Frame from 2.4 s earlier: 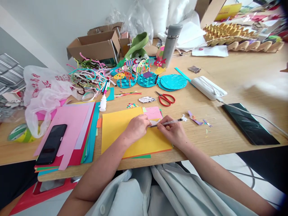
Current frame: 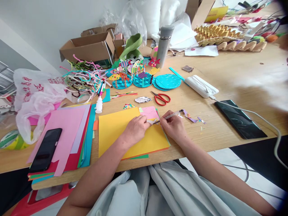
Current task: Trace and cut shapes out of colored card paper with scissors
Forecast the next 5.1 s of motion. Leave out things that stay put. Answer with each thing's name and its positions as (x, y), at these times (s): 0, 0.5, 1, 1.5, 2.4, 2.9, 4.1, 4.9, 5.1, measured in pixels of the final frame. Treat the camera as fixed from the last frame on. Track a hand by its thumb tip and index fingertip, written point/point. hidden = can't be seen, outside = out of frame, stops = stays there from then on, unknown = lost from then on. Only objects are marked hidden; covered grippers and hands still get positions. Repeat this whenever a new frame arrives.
silver pen: (168, 117) (169, 117) (170, 118) (171, 118) (174, 118) (175, 117) (182, 118) (164, 123) (157, 124)
white paper fish template: (153, 121) (154, 120) (155, 120) (155, 121) (155, 121) (155, 121) (154, 122) (147, 124) (146, 124)
left hand: (146, 125)/(150, 125) (147, 126)/(151, 125) (149, 126)/(151, 125) (149, 126)/(153, 124) (150, 127)/(155, 123) (150, 127)/(155, 124) (149, 127)/(154, 123) (137, 124)/(140, 123) (134, 129)/(138, 127)
right hand: (161, 120)/(163, 122) (162, 119)/(164, 122) (162, 119)/(164, 122) (164, 120)/(166, 123) (167, 120)/(168, 123) (167, 120)/(169, 122) (173, 114)/(170, 111) (155, 124)/(152, 117) (152, 126)/(148, 120)

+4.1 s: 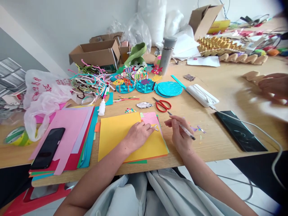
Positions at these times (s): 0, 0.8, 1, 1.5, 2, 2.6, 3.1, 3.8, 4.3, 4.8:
silver pen: (182, 126) (164, 129) (158, 130) (154, 128) (152, 129) (164, 122) (183, 115) (148, 99) (146, 102) (146, 102)
white paper fish template: (154, 127) (147, 129) (147, 129) (145, 128) (145, 128) (150, 124) (165, 115) (144, 103) (142, 105) (143, 106)
left hand: (150, 133)/(154, 129) (138, 129)/(141, 128) (135, 133)/(139, 132) (134, 136)/(139, 137) stops
right hand: (174, 121)/(170, 118) (155, 129)/(152, 123) (152, 132)/(148, 125) (150, 130)/(146, 126) (149, 130)/(145, 127) (156, 123)/(155, 121) (169, 115)/(172, 111) (144, 101)/(142, 99) (145, 106)/(142, 104) (145, 107)/(141, 103)

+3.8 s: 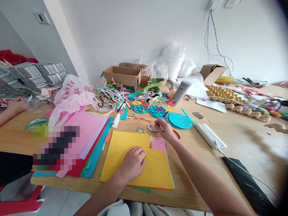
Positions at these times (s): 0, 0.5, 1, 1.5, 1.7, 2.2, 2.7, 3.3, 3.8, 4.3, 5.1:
silver pen: (161, 125) (157, 127) (157, 127) (159, 127) (159, 127) (158, 128) (149, 116) (147, 118) (144, 122) (139, 118) hidden
white paper fish template: (156, 128) (153, 128) (154, 130) (153, 126) (153, 127) (152, 128) hidden hidden hidden hidden (140, 118)
white patterned paper fish cutout: (152, 128) (152, 128) (153, 129) (154, 127) (153, 128) (152, 129) hidden hidden hidden hidden (140, 119)
bunch of thin colored paper strips: (139, 118) (139, 118) (139, 118) (139, 118) (139, 118) (139, 118) (139, 118) (139, 118) (135, 118) (132, 118) (135, 124)
right hand: (157, 126)/(155, 123) (155, 130)/(153, 127) (156, 131)/(152, 126) (154, 127)/(153, 125) (154, 129)/(153, 126) (156, 130)/(153, 127) (148, 116)/(145, 114) (148, 117)/(145, 116) (145, 121)/(141, 119) (141, 117)/(138, 116) (145, 120)/(141, 117)

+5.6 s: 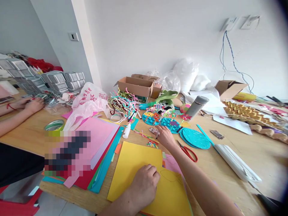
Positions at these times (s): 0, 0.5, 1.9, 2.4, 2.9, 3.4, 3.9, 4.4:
right hand: (157, 132)/(155, 128) (162, 137)/(158, 135) (155, 117)/(157, 116) (155, 115)/(155, 116) (156, 114)/(153, 116) (156, 115)/(155, 116) (160, 116)/(156, 116) (156, 118)/(157, 116)

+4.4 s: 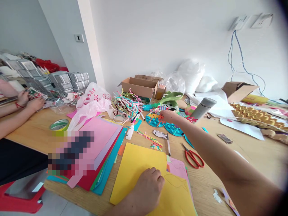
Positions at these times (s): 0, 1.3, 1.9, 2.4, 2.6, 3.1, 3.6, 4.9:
right hand: (160, 120)/(161, 118) (160, 118)/(163, 118) (160, 118)/(155, 114) (160, 118)/(158, 115) (160, 119)/(158, 116) (162, 116)/(160, 112) (180, 115)/(179, 112) (173, 148)/(173, 149)

